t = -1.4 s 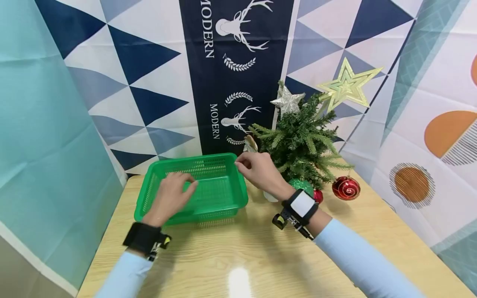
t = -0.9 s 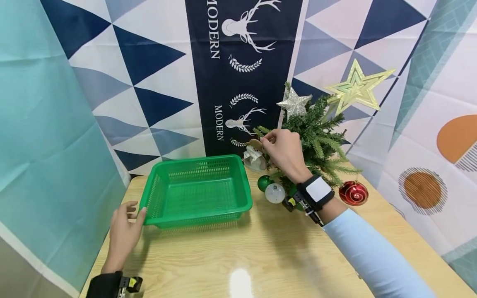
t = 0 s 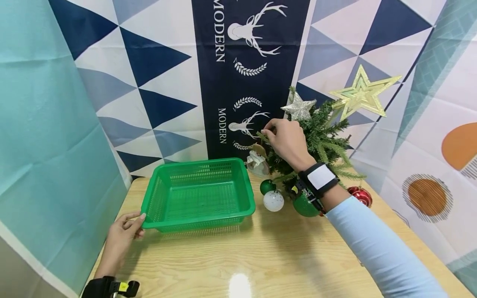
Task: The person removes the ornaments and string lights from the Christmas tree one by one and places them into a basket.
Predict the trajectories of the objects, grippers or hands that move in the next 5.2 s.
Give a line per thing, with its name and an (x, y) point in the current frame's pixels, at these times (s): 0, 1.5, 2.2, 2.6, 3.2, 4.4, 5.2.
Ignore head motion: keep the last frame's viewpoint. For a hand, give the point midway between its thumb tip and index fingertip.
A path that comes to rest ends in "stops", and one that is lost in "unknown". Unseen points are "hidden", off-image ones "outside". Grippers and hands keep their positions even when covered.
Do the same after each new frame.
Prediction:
wooden snowman ornament: (257, 161) (253, 158) (251, 166) (247, 170) (243, 174) (240, 179) (236, 186)
right hand: (271, 130) (266, 127) (260, 134) (258, 139) (254, 143) (248, 151) (243, 158)

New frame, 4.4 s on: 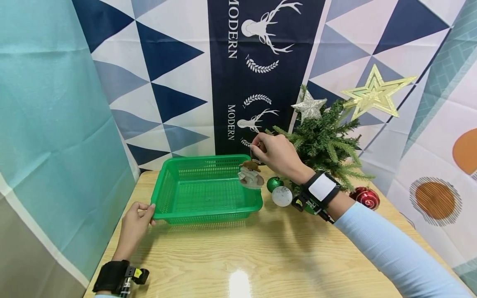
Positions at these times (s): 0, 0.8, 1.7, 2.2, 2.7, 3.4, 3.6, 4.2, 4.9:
wooden snowman ornament: (250, 175) (246, 182) (238, 189) (231, 190) (233, 192) (226, 197) (223, 199) (218, 200) (213, 202)
right hand: (259, 147) (254, 155) (245, 161) (239, 163) (239, 166) (231, 172) (228, 174) (223, 179) (215, 183)

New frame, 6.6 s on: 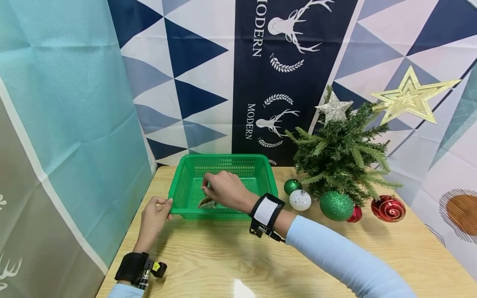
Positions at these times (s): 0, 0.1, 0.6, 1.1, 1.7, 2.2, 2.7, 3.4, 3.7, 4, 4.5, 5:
white ball ornament: (300, 200) (300, 200) (300, 200) (300, 200) (300, 200) (300, 200) (311, 207) (302, 199) (302, 197) (301, 198) (299, 200) (310, 201)
right hand: (211, 189) (210, 189) (212, 192) (210, 204) (255, 190) (307, 182) (323, 196) (316, 186) (317, 183) (317, 184) (312, 185) (324, 181)

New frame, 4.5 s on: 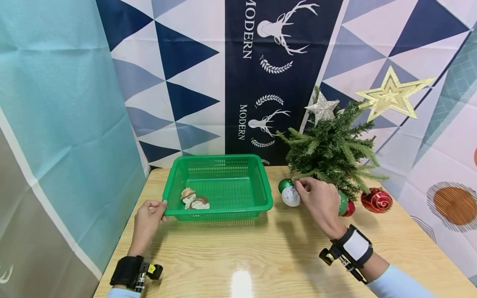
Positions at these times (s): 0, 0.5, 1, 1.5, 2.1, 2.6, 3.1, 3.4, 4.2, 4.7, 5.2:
white ball ornament: (291, 196) (301, 196) (302, 192) (294, 196) (286, 199) (281, 197) (277, 196) (272, 196) (267, 196) (263, 196) (257, 196)
right hand: (304, 182) (315, 178) (315, 172) (305, 177) (299, 179) (292, 180) (288, 179) (286, 180) (276, 180) (271, 181) (264, 182)

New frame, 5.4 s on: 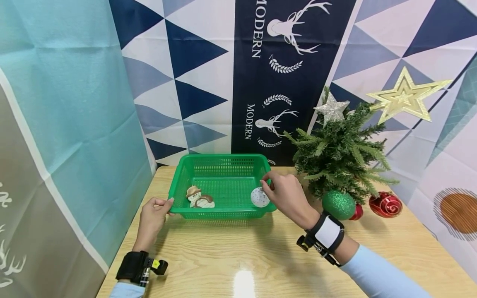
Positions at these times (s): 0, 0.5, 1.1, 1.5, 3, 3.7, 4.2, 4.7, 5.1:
white ball ornament: (260, 197) (255, 197) (248, 197) (246, 198) (219, 202) stops
right hand: (269, 183) (265, 184) (258, 184) (254, 184) (227, 195) (220, 200) (258, 196) (362, 180) (355, 179)

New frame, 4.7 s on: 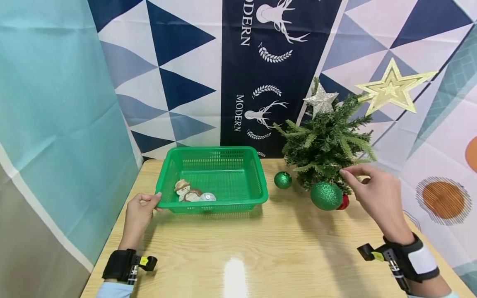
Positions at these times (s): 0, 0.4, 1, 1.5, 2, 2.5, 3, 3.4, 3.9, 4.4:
large green glitter ball ornament: (326, 195) (326, 195) (328, 194) (335, 192) (336, 188) (333, 188) stops
right hand: (349, 172) (343, 171) (342, 173) (353, 168) (359, 160) (349, 162) (353, 157) (356, 154) (349, 154) (349, 157)

